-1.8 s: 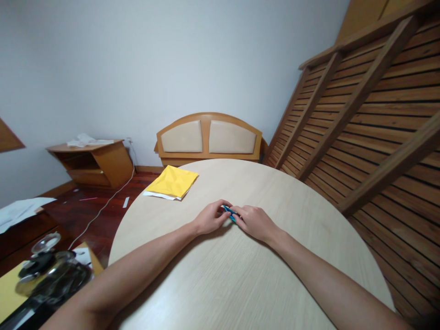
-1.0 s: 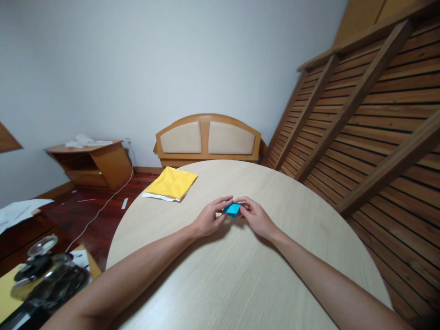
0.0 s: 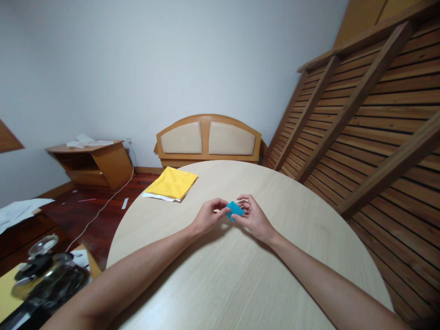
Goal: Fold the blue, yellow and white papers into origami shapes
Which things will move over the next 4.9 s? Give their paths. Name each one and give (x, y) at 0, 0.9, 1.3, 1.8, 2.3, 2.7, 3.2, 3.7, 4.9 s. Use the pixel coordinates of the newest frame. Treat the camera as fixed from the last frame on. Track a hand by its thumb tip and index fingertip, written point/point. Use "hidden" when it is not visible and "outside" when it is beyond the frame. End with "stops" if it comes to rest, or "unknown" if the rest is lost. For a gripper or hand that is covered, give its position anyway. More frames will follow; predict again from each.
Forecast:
blue origami paper: (235, 210) (235, 214) (232, 217) stops
left hand: (232, 209)/(231, 207) (232, 209)/(232, 209) (232, 211)/(232, 213) (231, 212)/(232, 214) (232, 212)/(232, 214) (233, 213)/(231, 214) (231, 217)/(233, 217) stops
right hand: (231, 216)/(237, 201) (229, 224)/(230, 208) (232, 213)/(231, 213) (232, 213)/(230, 215) (233, 214)/(230, 216) (233, 214)/(232, 215) stops

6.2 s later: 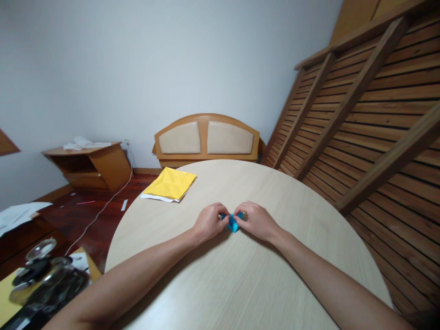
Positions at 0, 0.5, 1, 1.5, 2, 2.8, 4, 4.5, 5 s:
blue origami paper: (233, 222) (233, 223) (233, 222) (233, 222) (232, 222) (232, 221) (231, 208) stops
left hand: (227, 218)/(230, 219) (228, 218)/(232, 219) (227, 219)/(231, 219) (229, 218)/(232, 219) (230, 217)/(232, 218) (227, 217)/(232, 217) (230, 211)/(225, 208) (230, 209)/(226, 202) (229, 209)/(227, 210)
right hand: (235, 217)/(235, 218) (235, 217)/(233, 219) (239, 218)/(235, 217) (240, 218)/(234, 218) (234, 217)/(231, 220) (234, 217)/(233, 219) (238, 211)/(235, 214) (234, 213)/(235, 203) (235, 211)/(234, 204)

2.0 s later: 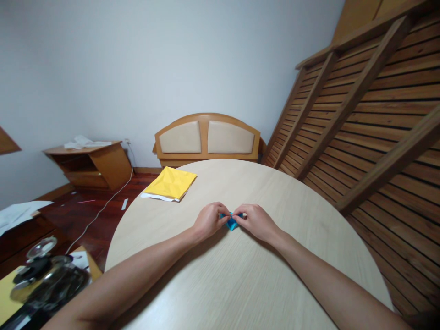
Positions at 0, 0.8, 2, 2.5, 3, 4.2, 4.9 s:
blue origami paper: (232, 222) (232, 221) (231, 208) (233, 208) (232, 211) (234, 205) (233, 208)
left hand: (229, 217)/(232, 218) (227, 217)/(232, 217) (230, 211)/(225, 208) (230, 209)/(226, 202) (229, 209)/(227, 210) (235, 213)/(229, 212) (235, 215)/(226, 214)
right hand: (234, 217)/(231, 220) (234, 217)/(232, 219) (238, 211)/(235, 214) (234, 212)/(235, 203) (235, 211)/(234, 204) (231, 213)/(235, 208) (234, 211)/(236, 209)

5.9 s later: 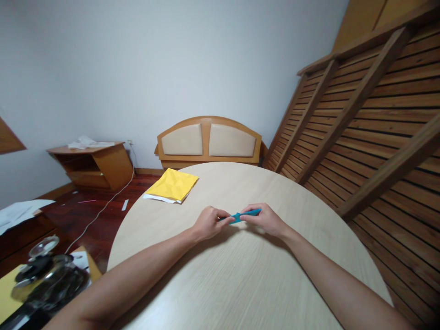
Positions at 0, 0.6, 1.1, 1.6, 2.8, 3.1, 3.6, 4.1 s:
blue origami paper: (240, 216) (238, 217) (236, 214) (237, 212) (231, 203) (233, 205) (233, 209) (237, 211)
left hand: (234, 219)/(233, 225) (230, 218)/(233, 218) (231, 215)/(229, 220) (233, 213)/(232, 217) (232, 209)/(230, 216) (232, 208)/(230, 214) (230, 207)/(227, 207) (226, 210)/(228, 209)
right hand: (240, 218)/(240, 218) (239, 218)/(237, 218) (238, 215)/(237, 217) (235, 212)/(233, 213) (234, 214)/(231, 211) (234, 218)/(232, 213) (242, 219)/(242, 221) (249, 216)/(241, 208)

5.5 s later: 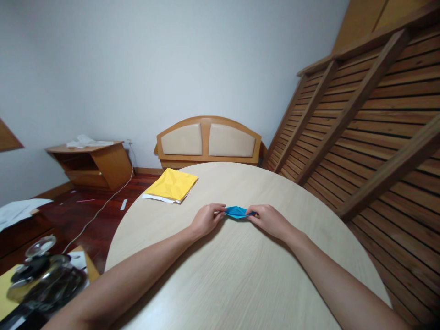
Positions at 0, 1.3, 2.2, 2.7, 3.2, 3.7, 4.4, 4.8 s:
blue origami paper: (237, 213) (283, 186) (280, 182) (282, 185) stops
yellow paper sheet: (171, 184) (171, 184) (171, 184) (171, 182) (183, 179) (225, 200) (246, 235) (246, 235)
left hand: (224, 213)/(229, 210) (223, 219)/(225, 212) (224, 219)/(225, 212) (195, 199)/(190, 197) (200, 196)/(198, 186) (240, 238)/(247, 231) (237, 248)/(242, 223) (234, 245)/(239, 220)
right hand: (249, 216)/(245, 217) (289, 193)/(289, 189) (276, 194)/(276, 191) (244, 212)/(246, 204) (245, 212)/(246, 204) (258, 199)/(256, 191) (234, 217)/(231, 209) (244, 213)/(245, 201)

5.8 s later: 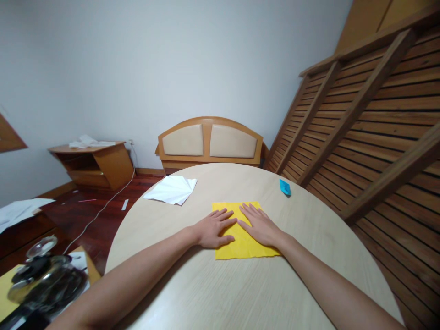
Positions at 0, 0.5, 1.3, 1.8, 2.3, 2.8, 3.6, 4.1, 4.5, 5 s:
yellow paper sheet: (242, 229) (242, 230) (236, 222) (234, 215) (235, 214) (234, 213) (235, 208) (236, 205) (234, 211) (239, 220)
left hand: (235, 242)/(239, 220) (230, 236)/(232, 214) (224, 222)/(224, 208) (226, 231)/(232, 216) (227, 239)/(233, 223) (224, 239)/(230, 226) (217, 222)/(219, 220) (219, 204)/(220, 204) (214, 206)/(210, 192) (230, 228)/(235, 214)

